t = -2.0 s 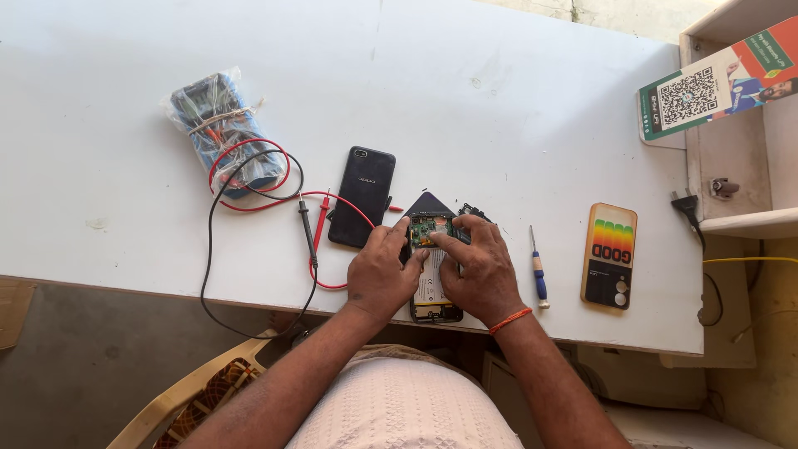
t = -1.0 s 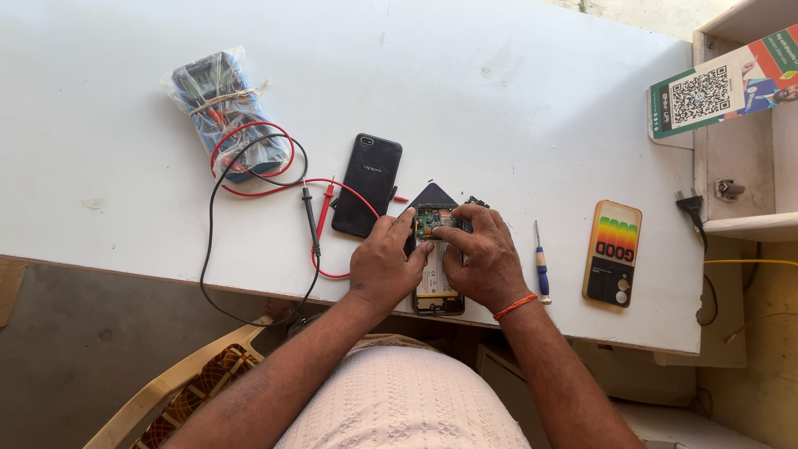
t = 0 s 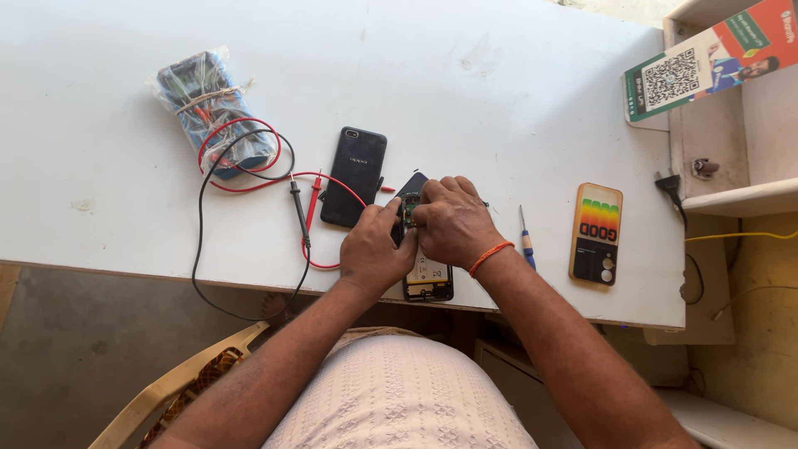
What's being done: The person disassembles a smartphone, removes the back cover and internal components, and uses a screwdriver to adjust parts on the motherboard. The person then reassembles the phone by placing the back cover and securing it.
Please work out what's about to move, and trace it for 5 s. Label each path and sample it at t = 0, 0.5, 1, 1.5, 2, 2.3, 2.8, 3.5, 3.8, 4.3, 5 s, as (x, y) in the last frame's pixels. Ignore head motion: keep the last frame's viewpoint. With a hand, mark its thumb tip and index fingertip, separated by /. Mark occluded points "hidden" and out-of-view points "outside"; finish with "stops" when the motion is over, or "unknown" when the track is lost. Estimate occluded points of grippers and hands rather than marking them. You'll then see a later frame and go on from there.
opened smartphone with exposed battery: (426, 259) (429, 243) (426, 236) (431, 232) (432, 243) (429, 238) (426, 240) (422, 246) (423, 246) (423, 246) (419, 239)
black plastic motherboard shield: (462, 198) (462, 198) (462, 198) (467, 197) (433, 203) (423, 201) (419, 203) (418, 206) (419, 206) (418, 206) (466, 203)
left hand: (413, 232)/(396, 200) (406, 222)/(398, 203) (407, 213)/(399, 192) (408, 210)/(400, 191) (406, 209)/(402, 191) (404, 213)/(396, 196) (404, 215)/(395, 197) (400, 222)/(393, 195) (400, 222)/(393, 195) (402, 229)/(386, 192) (393, 226)/(381, 191)
right hand: (423, 226)/(422, 229) (457, 260)/(461, 242) (454, 246)/(455, 228) (470, 212)/(490, 188) (463, 192)/(456, 183) (444, 185)/(437, 181) (436, 187)/(439, 180) (440, 202)/(439, 188) (439, 203)/(439, 189) (431, 223)/(427, 190) (485, 203)/(487, 189)

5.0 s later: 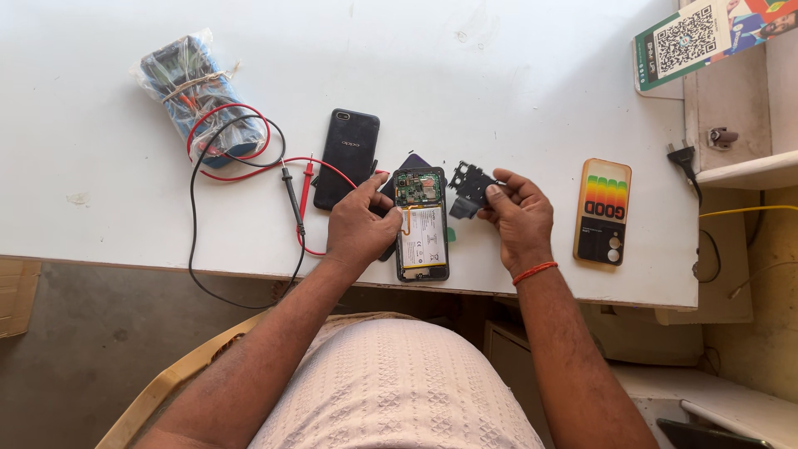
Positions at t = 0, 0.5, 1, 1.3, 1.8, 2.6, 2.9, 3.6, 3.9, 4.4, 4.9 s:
black plastic motherboard shield: (471, 187) (418, 187) (415, 186) (416, 185) (417, 188) (417, 191) (417, 190) (416, 188) (417, 185) (413, 188) (413, 190)
left hand: (395, 211)/(383, 175) (393, 208)/(381, 172) (394, 206)/(384, 171) (394, 207)/(385, 173) (399, 206)/(393, 178) (401, 207)/(383, 169) (398, 208)/(385, 170) (399, 207)/(389, 173) (399, 207)/(390, 174) (397, 212)/(387, 184) (393, 234)/(380, 202)
right hand: (490, 188)/(493, 173) (445, 181)/(444, 169) (433, 177)/(435, 169) (444, 171)/(438, 166) (441, 179)/(439, 167) (421, 191)/(437, 167) (419, 189)/(436, 162) (421, 186)/(432, 165) (441, 202)/(435, 165) (444, 240)/(424, 162) (445, 241)/(427, 166)

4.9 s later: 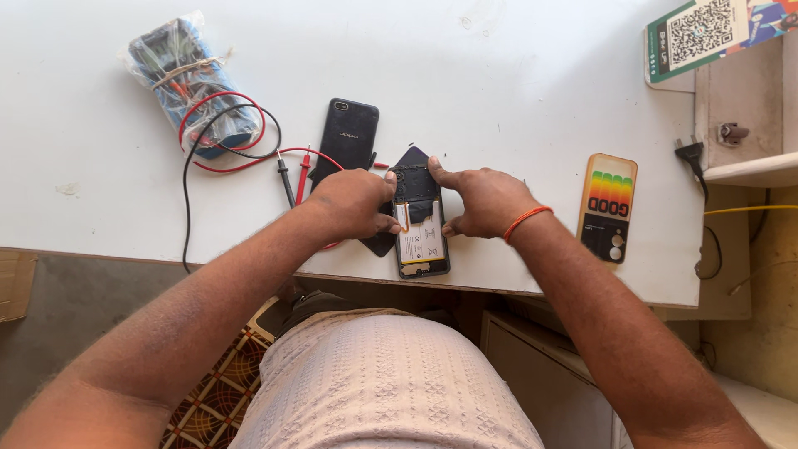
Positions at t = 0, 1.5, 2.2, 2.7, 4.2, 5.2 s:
left hand: (395, 231)/(382, 198) (402, 235)/(387, 166) (426, 235)/(386, 163) (421, 227)/(387, 162) (384, 260)/(387, 158) (377, 272)/(384, 169)
right hand: (447, 238)/(429, 162) (453, 237)/(445, 228) (431, 228)/(429, 241) (430, 240)/(441, 227) (428, 284)/(450, 161) (423, 295)/(445, 174)

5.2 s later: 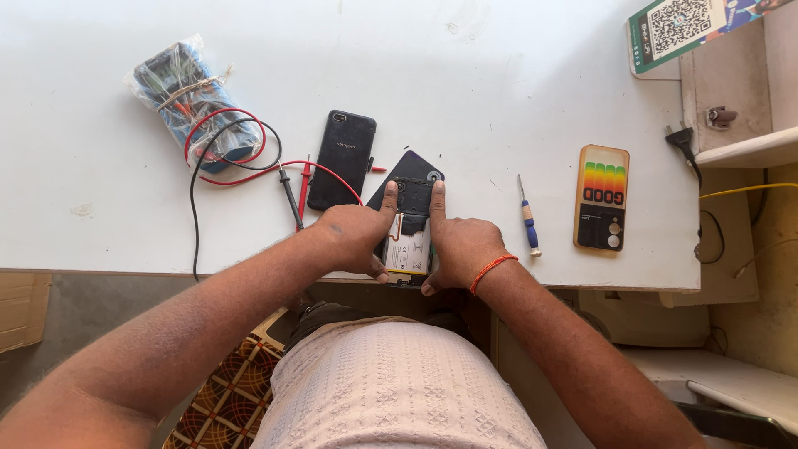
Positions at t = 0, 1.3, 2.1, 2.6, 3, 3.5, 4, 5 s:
opened smartphone with exposed battery: (410, 234) (411, 239) (414, 252) (415, 242) (416, 248) (420, 240) stops
left hand: (381, 283)/(385, 181) (391, 295)/(385, 178) (390, 313)/(386, 194) (390, 303)/(387, 180) (395, 308)/(393, 190) (400, 303)/(384, 187) (393, 303)/(386, 199) (389, 292)/(382, 228)
right hand: (427, 304)/(445, 184) (438, 301)/(441, 177) (435, 319)/(434, 192) (425, 309)/(449, 187) (425, 315)/(447, 194) (437, 304)/(447, 182) (444, 311)/(447, 193) (437, 299)/(441, 233)

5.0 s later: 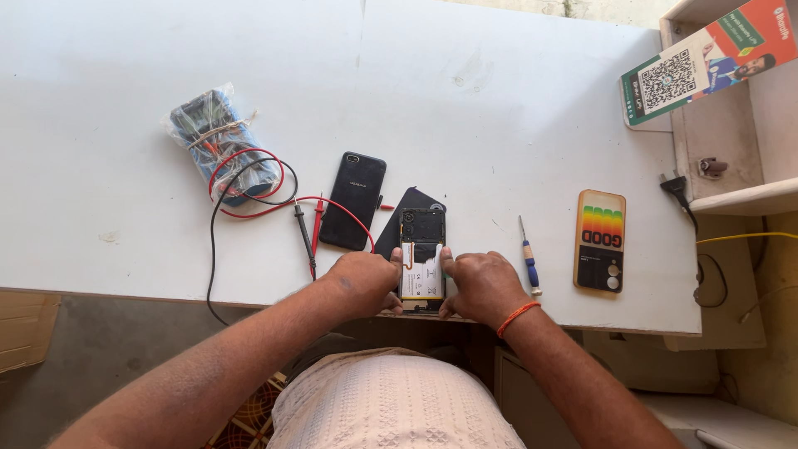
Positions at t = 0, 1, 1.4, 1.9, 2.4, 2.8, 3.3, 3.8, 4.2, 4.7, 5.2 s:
opened smartphone with exposed battery: (421, 262) (421, 266) (421, 260) (425, 266) (425, 266) (428, 266) (426, 273) (423, 269) (425, 266) (437, 251) (437, 231)
black plastic motherboard shield: (421, 227) (421, 227) (422, 227) (429, 233) (432, 233) (436, 233) (432, 238) (442, 239) (444, 236) (462, 225) (452, 198)
left hand: (395, 309)/(391, 249) (410, 320)/(389, 261) (405, 238)/(396, 226) (407, 220)/(405, 231) (415, 216)/(419, 228) (418, 212)/(424, 224) (426, 210)/(424, 228) (434, 216)/(436, 236) (423, 228)/(433, 235) (426, 232)/(432, 233) (414, 213)/(423, 216)
right hand: (440, 318)/(446, 256) (435, 329)/(443, 257) (431, 293)/(453, 231) (452, 236)/(448, 242) (453, 229)/(443, 244) (458, 227)/(447, 240) (451, 226)/(444, 247) (463, 213)/(447, 230) (467, 213)/(450, 228) (490, 206)/(470, 227) (457, 230)/(451, 245)

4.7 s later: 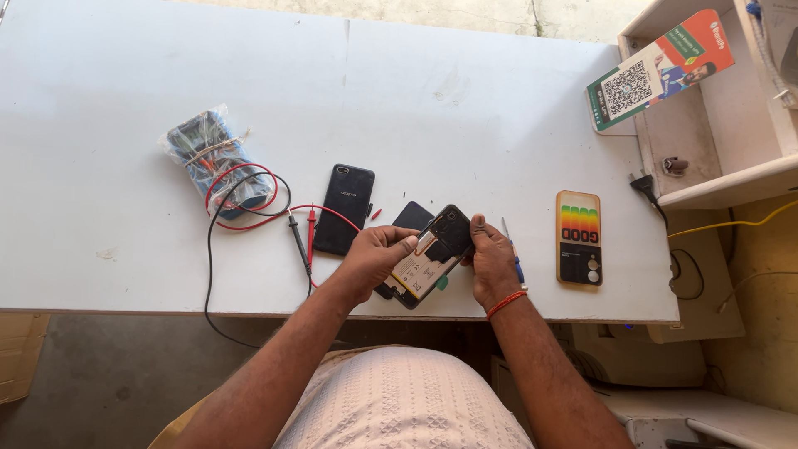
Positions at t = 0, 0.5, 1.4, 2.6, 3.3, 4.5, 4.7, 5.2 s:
opened smartphone with exposed battery: (428, 257) (427, 238) (416, 212) (366, 248) (384, 237) (405, 246) stops
black plastic motherboard shield: (450, 231) (439, 206) (411, 178) (352, 216) (369, 204) hidden hidden hidden
phone back cover with printed artwork: (410, 221) (410, 221) (410, 221) (409, 232) (466, 229) (406, 239) stops
left hand: (416, 239)/(422, 239) (404, 221)/(413, 224) (408, 247)/(414, 242) (347, 230)/(364, 223) (362, 221)/(378, 221) (375, 222)/(408, 226) (387, 228)/(408, 228) (395, 236)/(408, 230)
right hand: (475, 211)/(458, 232) (446, 236)/(441, 251) (433, 248)/(437, 268) (395, 258)/(445, 215) (496, 218)/(494, 225) (414, 262)/(430, 219) stops

